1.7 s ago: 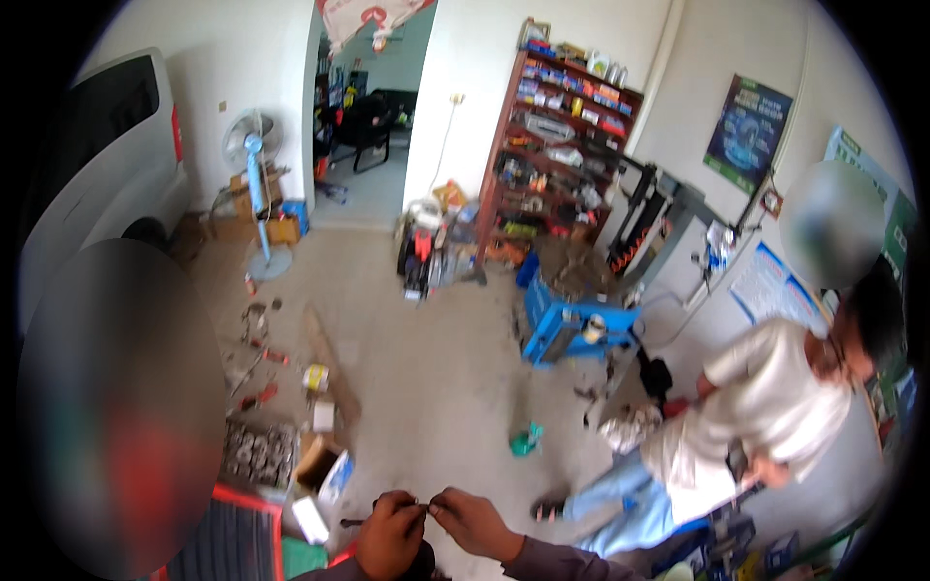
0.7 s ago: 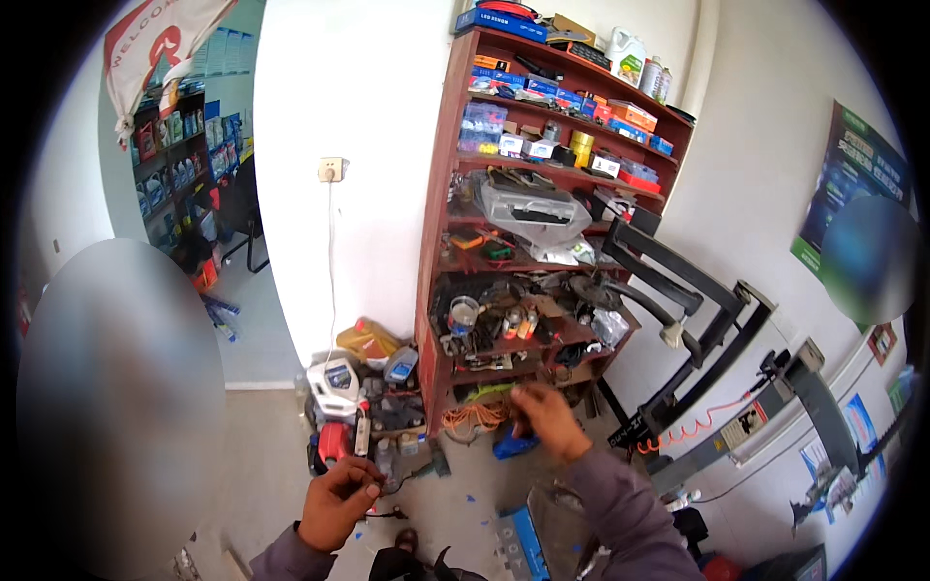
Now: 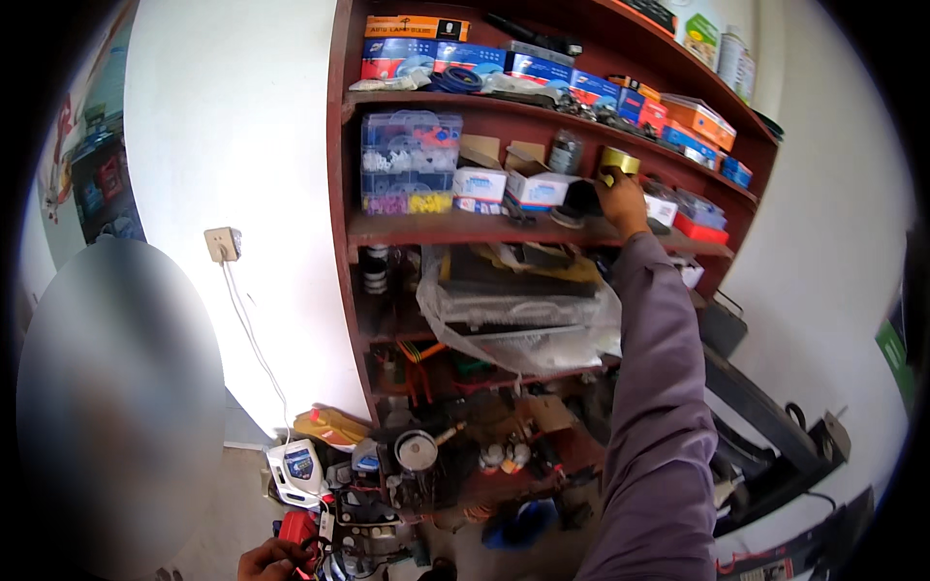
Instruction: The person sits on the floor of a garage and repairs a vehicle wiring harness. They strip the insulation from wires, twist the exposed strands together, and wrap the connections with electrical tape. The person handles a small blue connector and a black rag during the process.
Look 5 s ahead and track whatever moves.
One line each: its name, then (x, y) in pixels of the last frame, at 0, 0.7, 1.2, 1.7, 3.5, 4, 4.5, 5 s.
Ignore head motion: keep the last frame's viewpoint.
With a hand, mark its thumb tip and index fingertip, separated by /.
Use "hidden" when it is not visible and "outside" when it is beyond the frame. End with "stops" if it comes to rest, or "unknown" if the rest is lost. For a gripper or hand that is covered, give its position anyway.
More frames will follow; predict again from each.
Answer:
black wiring harness: (311, 553) outside hidden hidden hidden hidden hidden hidden
roll of black electrical tape: (583, 195) outside hidden hidden hidden hidden hidden hidden
left hand: (285, 561)/(301, 559) outside unknown
right hand: (600, 180)/(610, 174) outside unknown

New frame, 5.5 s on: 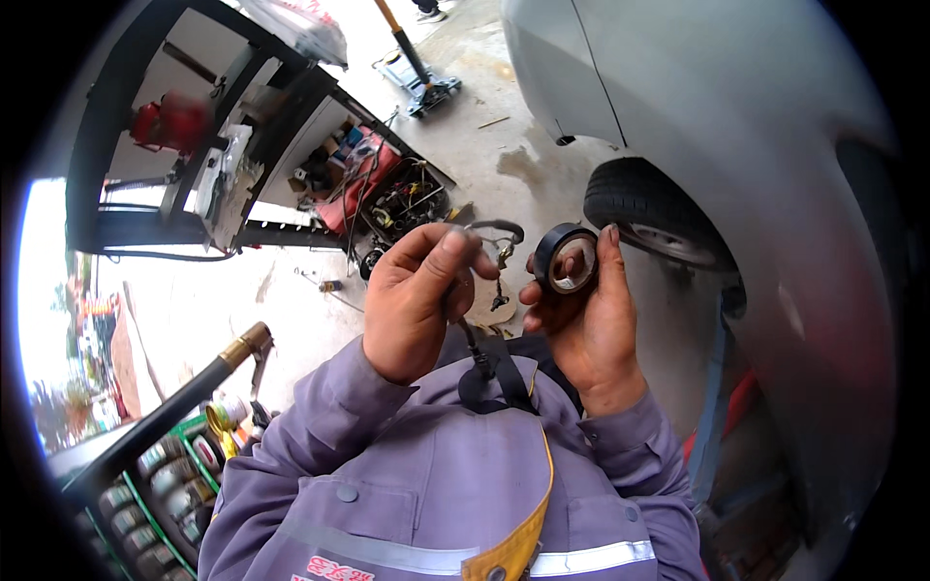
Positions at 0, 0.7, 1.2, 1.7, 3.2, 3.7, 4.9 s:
black wiring harness: (494, 247) (450, 31) outside outside outside hidden hidden
roll of black electrical tape: (567, 260) (541, 21) outside outside outside hidden hidden
left hand: (454, 235)/(471, 247) outside outside outside outside outside unknown
right hand: (618, 232)/(548, 242) (583, 10)/(528, 18) outside outside outside unknown

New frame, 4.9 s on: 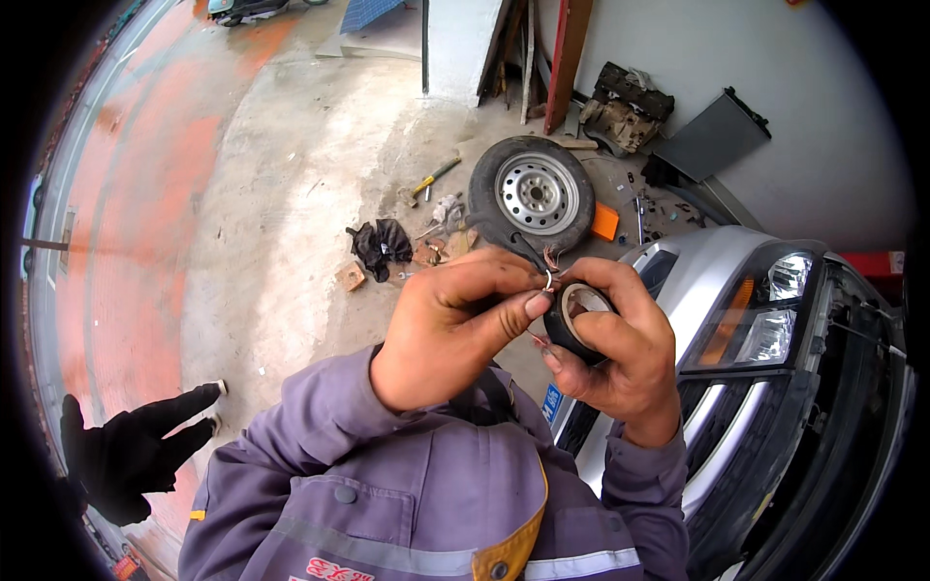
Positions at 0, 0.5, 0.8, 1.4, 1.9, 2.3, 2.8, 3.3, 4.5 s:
black wiring harness: (543, 267) (560, 252) (582, 247) (603, 235) (611, 240) (622, 248) (622, 233) (627, 258) (647, 257)
roll of black electrical tape: (581, 321) (608, 296) (631, 277) (625, 270) (639, 275) (644, 283) (645, 291) (656, 290) (675, 295)
left hand: (542, 310)/(540, 295) (550, 297)/(553, 269) (579, 271)/(584, 248) (587, 269)/(591, 246) (613, 257)/(604, 250) (615, 274)/(609, 259) (612, 256)/(609, 243) (632, 288)/(621, 281) (653, 290)/(641, 273)
right hand: (542, 357)/(579, 325) (556, 323)/(596, 299) (589, 309)/(618, 280) (590, 298)/(618, 274) (610, 307)/(630, 282) (607, 308)/(629, 282) (631, 337)/(633, 306) (618, 322)/(640, 299) (654, 334)/(667, 308)

